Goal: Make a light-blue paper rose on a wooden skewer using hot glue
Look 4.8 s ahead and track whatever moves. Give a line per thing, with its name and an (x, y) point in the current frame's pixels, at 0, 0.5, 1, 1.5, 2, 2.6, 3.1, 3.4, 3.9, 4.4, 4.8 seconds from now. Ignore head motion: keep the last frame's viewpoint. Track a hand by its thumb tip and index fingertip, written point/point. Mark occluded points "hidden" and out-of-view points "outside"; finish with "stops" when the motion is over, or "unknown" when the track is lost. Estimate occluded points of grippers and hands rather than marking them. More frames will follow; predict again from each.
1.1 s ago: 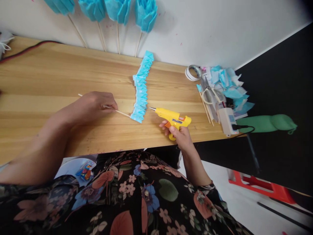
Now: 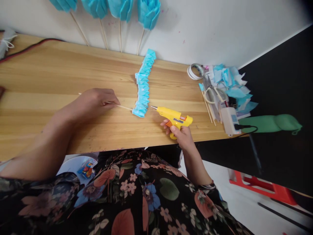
yellow hot glue gun: (174, 117) (174, 118) (173, 118) (177, 115) (185, 109) stops
left hand: (118, 103)/(118, 109) (118, 103)/(117, 109) (118, 105)/(119, 112) (117, 104)/(115, 110) (117, 104)/(116, 111) (117, 105)/(115, 111) (118, 108)/(114, 115) stops
right hand: (169, 125)/(163, 124) (168, 126)/(163, 123) (167, 126)/(162, 124) (172, 122)/(165, 120) (195, 108)/(195, 112) (143, 118)/(144, 119) (144, 118)/(144, 119) (147, 116)/(145, 118) (140, 125)/(142, 125) (142, 124)/(142, 127) (142, 124)/(143, 128)

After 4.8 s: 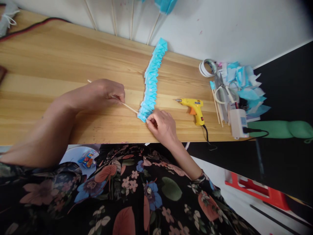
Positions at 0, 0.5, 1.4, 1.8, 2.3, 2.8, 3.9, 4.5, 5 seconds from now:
wooden skewer: (118, 101) (119, 102) (120, 102) (121, 103) (122, 104) (122, 104) (125, 105) (125, 103) (125, 101)
pleated light-blue paper strip: (151, 80) (151, 80) (151, 80) (151, 80) (154, 83) (155, 82) (156, 80) (157, 79) (159, 80)
left hand: (122, 100)/(120, 106) (124, 101)/(121, 108) (125, 102)/(121, 108) (126, 103)/(124, 109) (127, 104)/(124, 108) (128, 103)/(125, 108) (130, 104)/(128, 110) (130, 103)/(128, 107) (132, 101)/(128, 106)
right hand: (147, 119)/(148, 123) (147, 119)/(147, 123) (144, 127)/(138, 118) (142, 128)/(137, 118) (167, 116)/(160, 110) (152, 127)/(148, 120) (150, 115)/(150, 117) (195, 116)/(193, 110) (192, 111)/(195, 107)

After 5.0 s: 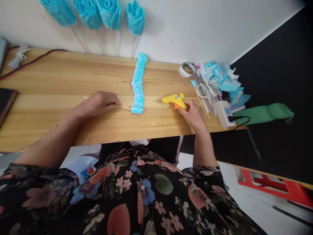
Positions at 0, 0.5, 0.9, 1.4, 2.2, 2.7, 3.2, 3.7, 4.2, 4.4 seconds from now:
yellow hot glue gun: (175, 101) (172, 97) (157, 80) (158, 85) (153, 99) (152, 101) (153, 101) (153, 101) (153, 100) (157, 97)
wooden skewer: (115, 105) (112, 110) stops
left hand: (120, 105)/(118, 109) (116, 109)/(116, 113) (112, 108)/(116, 112) (113, 108)/(116, 111) stops
right hand: (178, 108)/(181, 105) (174, 103)/(169, 106) (156, 89)/(151, 90) (155, 92)/(152, 91) (154, 103)/(156, 111) (152, 105)/(156, 113) (153, 105)/(157, 113) (153, 106)/(159, 113) (154, 104)/(158, 111) (156, 102)/(159, 110)

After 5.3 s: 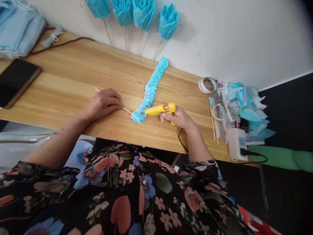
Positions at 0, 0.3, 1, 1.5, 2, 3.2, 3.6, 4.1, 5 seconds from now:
yellow hot glue gun: (161, 110) (159, 110) (164, 111) (167, 107) (166, 107) (162, 108) (164, 108) (165, 109) (175, 102)
right hand: (159, 115)/(163, 122) (157, 115)/(161, 121) (162, 116)/(165, 122) (166, 111)/(164, 118) (165, 111)/(164, 119) (160, 112)/(163, 120) (162, 113)/(167, 121) (162, 115)/(168, 121) (174, 105)/(168, 108)

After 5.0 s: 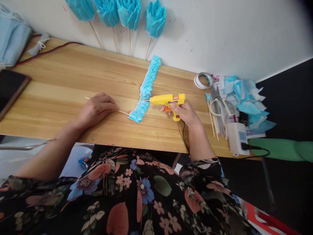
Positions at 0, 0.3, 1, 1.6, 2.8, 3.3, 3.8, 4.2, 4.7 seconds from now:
yellow hot glue gun: (169, 101) (169, 102) (158, 92) (160, 105) (153, 110) (154, 109) (156, 107) stops
right hand: (168, 104)/(163, 108) (169, 105)/(163, 111) (158, 92)/(153, 103) (159, 108)/(159, 116) (151, 115)/(154, 120) (151, 115)/(156, 120) (153, 112)/(158, 118) (154, 112)/(158, 118) (154, 114)/(160, 118)

